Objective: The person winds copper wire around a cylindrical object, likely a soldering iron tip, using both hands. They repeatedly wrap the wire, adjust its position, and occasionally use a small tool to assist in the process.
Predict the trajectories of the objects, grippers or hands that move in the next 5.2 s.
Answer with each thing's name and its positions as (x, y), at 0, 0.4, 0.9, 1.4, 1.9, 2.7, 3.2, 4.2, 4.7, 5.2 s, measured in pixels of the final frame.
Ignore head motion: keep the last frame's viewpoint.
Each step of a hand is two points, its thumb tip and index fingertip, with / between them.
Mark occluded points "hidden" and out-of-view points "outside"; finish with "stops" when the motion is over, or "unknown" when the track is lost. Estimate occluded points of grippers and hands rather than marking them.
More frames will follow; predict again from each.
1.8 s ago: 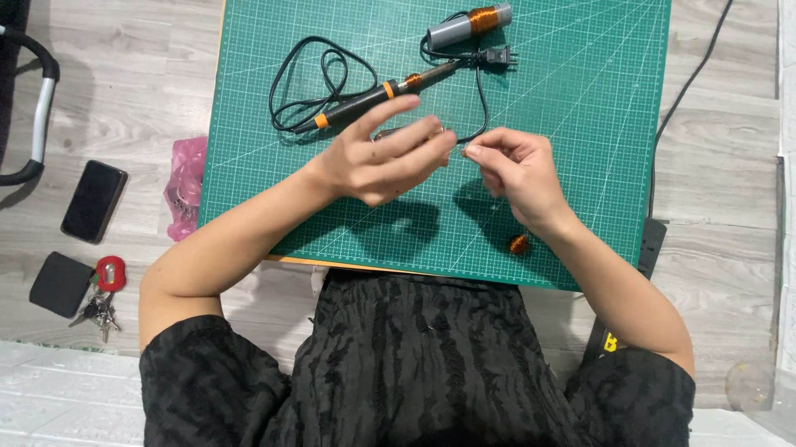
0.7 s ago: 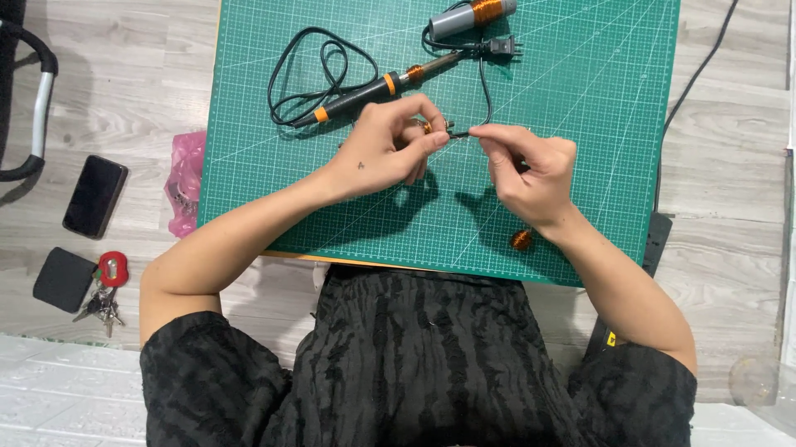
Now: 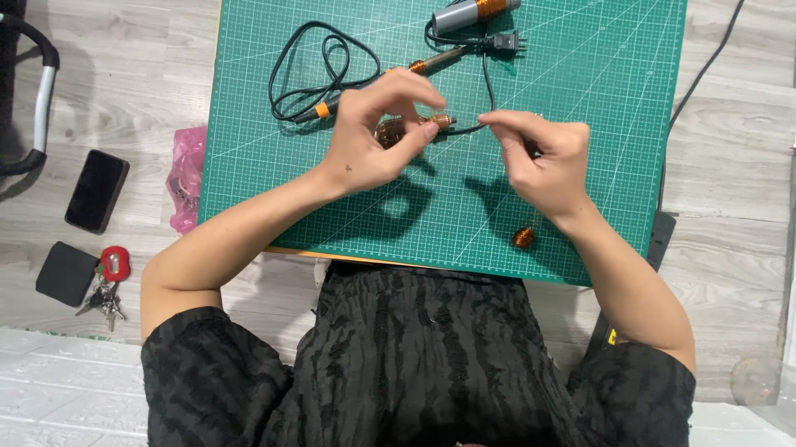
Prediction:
thin copper wire strand: (465, 120) (459, 115) (449, 128) (442, 145) (458, 125) (469, 92) (496, 93) (522, 83) (539, 63) (458, 108)
small copper wire spool: (524, 237) (524, 237) (524, 237) (524, 237) (524, 237) (524, 237) (524, 237) (529, 238) (535, 256) (534, 266)
left hand: (432, 130)/(441, 107) (388, 111)/(433, 32) (438, 111)/(439, 62) (415, 107)/(423, 76) (393, 120)/(422, 75) (371, 92)/(405, 9) (428, 124)/(469, 57) (433, 119)/(453, 115) (408, 87)/(423, 82) (434, 112)/(444, 104)
right hand: (495, 127)/(483, 116) (488, 132)/(471, 122) (473, 146)/(457, 135) (474, 149)/(455, 147) (486, 132)/(474, 121) (511, 110)/(493, 88) (508, 104)/(510, 86) (575, 62)/(549, 57) (646, 52)/(625, 33) (524, 120)/(506, 56)

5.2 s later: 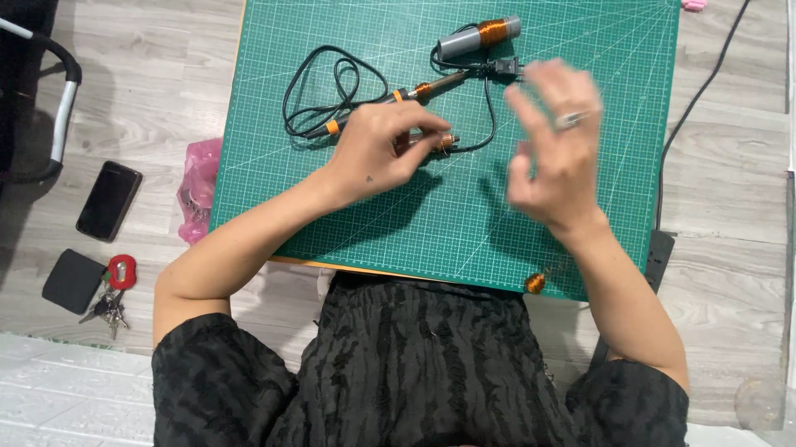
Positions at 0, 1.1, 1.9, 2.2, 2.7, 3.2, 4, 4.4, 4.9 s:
thin copper wire strand: (460, 134) (458, 159) (465, 161) (464, 168) (465, 160) stops
left hand: (437, 137)/(447, 130) (453, 155)/(458, 148) (451, 157)/(455, 160) (447, 156)/(452, 164) (443, 147)/(449, 156) (441, 141)/(446, 151) (439, 142)/(446, 149) (441, 145)/(446, 149) (440, 149)/(446, 153)
right hand: (521, 146)/(504, 88) (460, 159)/(458, 164) (491, 161)/(487, 165) (475, 170)/(474, 174) (478, 169)/(481, 172) (479, 162)/(479, 162) (475, 165)/(472, 163) stops

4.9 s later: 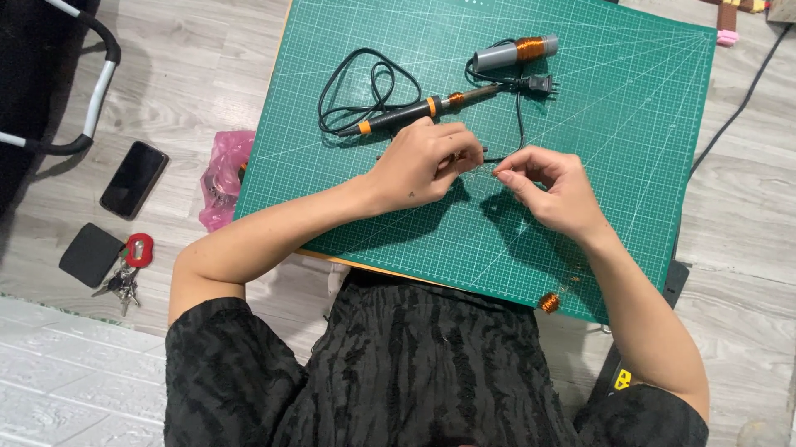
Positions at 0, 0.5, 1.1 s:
left hand: (469, 160)/(475, 164) (483, 174)/(479, 172) (487, 181)/(492, 160)

